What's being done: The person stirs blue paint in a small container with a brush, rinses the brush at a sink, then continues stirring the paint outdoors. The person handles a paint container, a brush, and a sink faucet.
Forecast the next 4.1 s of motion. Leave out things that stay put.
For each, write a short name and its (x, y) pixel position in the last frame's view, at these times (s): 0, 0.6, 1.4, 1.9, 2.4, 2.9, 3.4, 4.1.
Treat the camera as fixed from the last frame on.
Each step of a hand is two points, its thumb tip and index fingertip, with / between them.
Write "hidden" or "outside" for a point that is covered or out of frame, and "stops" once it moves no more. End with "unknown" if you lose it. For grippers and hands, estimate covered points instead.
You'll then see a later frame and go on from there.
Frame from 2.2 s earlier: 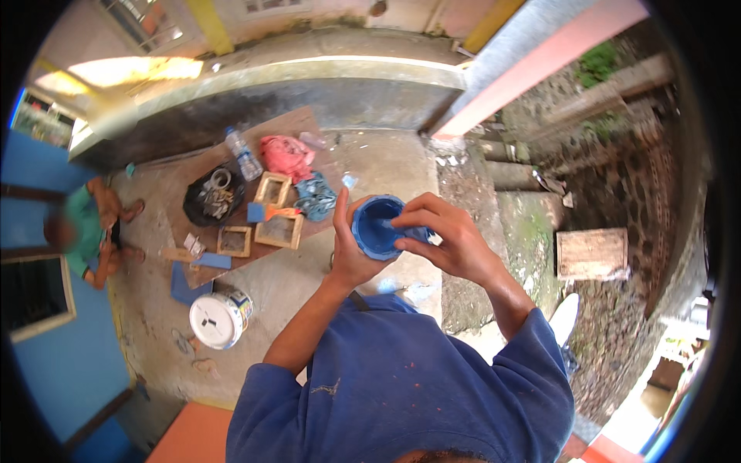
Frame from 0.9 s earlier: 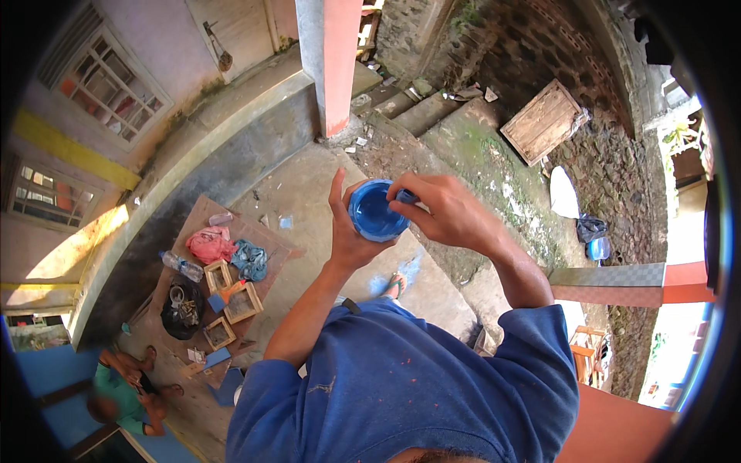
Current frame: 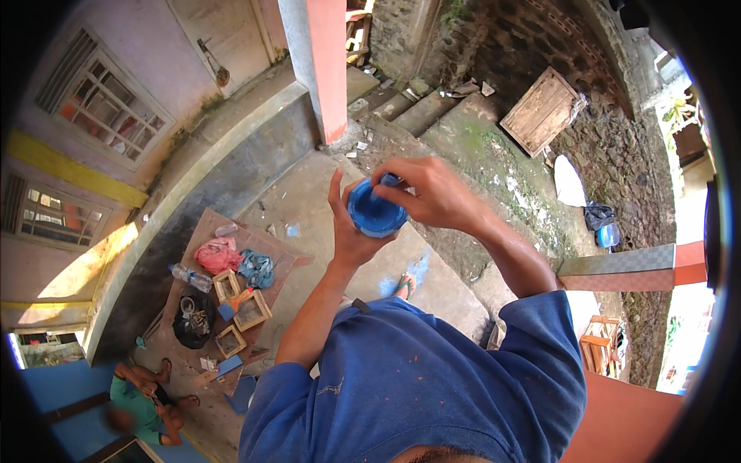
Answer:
small blue paint container: (376, 208) (387, 207) (390, 210) (388, 207) (386, 199) (389, 190) (384, 188) (377, 189)
blue paint-coated stirring stick: (386, 184) (401, 190) (401, 187) (407, 185) (407, 193) (407, 178) (394, 169) (402, 173)
left hand: (399, 226)/(335, 170) (410, 225)/(346, 169) (412, 229)/(364, 171) (411, 225)/(363, 168) (412, 221)/(366, 164) (415, 210)/(367, 152) (404, 207)/(360, 152) (400, 207)/(353, 153)
right hand: (382, 199)/(381, 189) (400, 199)/(397, 191) (398, 205)/(393, 193) (399, 198)/(394, 189) (402, 202)/(396, 193) (402, 186)/(399, 178) (390, 182)/(387, 175) (399, 174)/(394, 166)

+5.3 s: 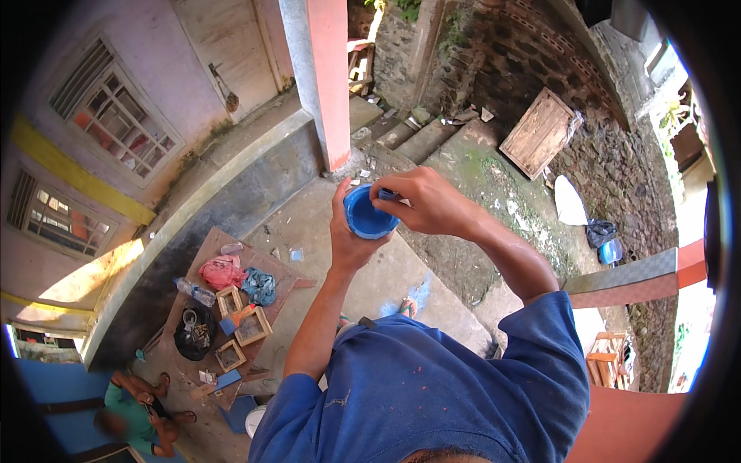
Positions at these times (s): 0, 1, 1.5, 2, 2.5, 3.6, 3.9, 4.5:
small blue paint container: (370, 213) (367, 221) (368, 221) (369, 220) (366, 219) (363, 205) (359, 204) (349, 211)
blue paint-coated stirring stick: (384, 196) (372, 205) (374, 195) (382, 204) (377, 206) (408, 154) (415, 157) (402, 186)
left hand: (393, 229)/(348, 178) (388, 238)/(346, 188) (391, 236)/(347, 187) (392, 236)/(350, 186) (389, 236)/(346, 187) (385, 221)/(336, 173) (384, 218)/(331, 171) unknown
right hand: (379, 205)/(376, 198) (368, 217)/(366, 211) (370, 212)/(367, 204) (375, 213)/(374, 206) (373, 213)/(369, 206) (429, 134)/(421, 126) (444, 146)/(439, 137) (429, 181)/(427, 169)

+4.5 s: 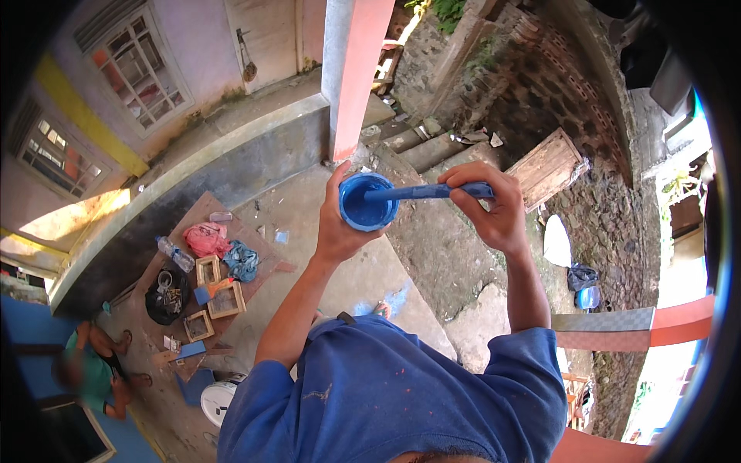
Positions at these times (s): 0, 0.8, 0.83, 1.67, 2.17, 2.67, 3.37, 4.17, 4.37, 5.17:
small blue paint container: (359, 204) (344, 211) (344, 211) (343, 216) stops
blue paint-coated stirring stick: (424, 192) (408, 195) (405, 194) (402, 193) (400, 198) (397, 197) (397, 197) (400, 198) stops
right hand: (451, 194)/(452, 181) (436, 196)/(435, 181) (436, 196)/(435, 180) (431, 189)/(429, 176) (430, 197)/(426, 181) (433, 201)/(429, 184) (431, 198)/(427, 184) (437, 201)/(433, 186) stops

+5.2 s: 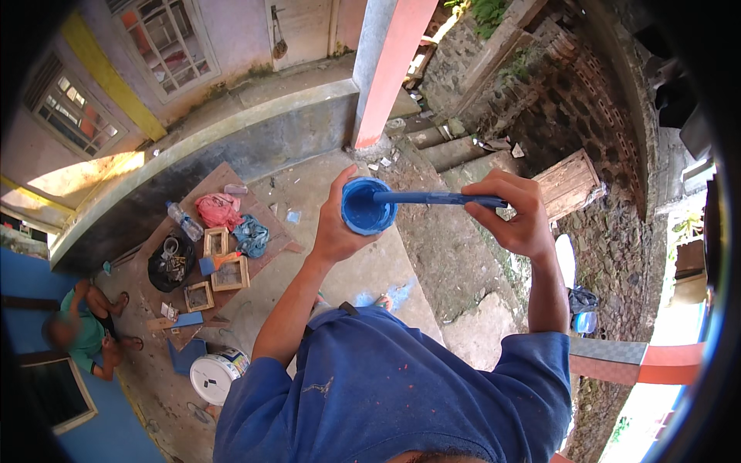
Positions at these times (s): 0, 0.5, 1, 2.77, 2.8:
small blue paint container: (368, 206) (361, 206) (286, 228) (213, 265) (218, 255)
blue paint-coated stirring stick: (437, 198) (426, 199) (330, 213) hidden hidden
paintbrush with orange handle and blue bristles: (217, 262) (217, 262) (217, 262) (252, 178) (266, 170)
left hand: (386, 228)/(355, 166) (379, 230)/(346, 168) (312, 239)/(260, 203) (239, 268)/(186, 253) (245, 259)/(192, 240)
right hand: (469, 205)/(467, 190) (461, 206)/(456, 192) (381, 205)/(368, 193) (287, 179)/(288, 178) (301, 170)/(302, 170)

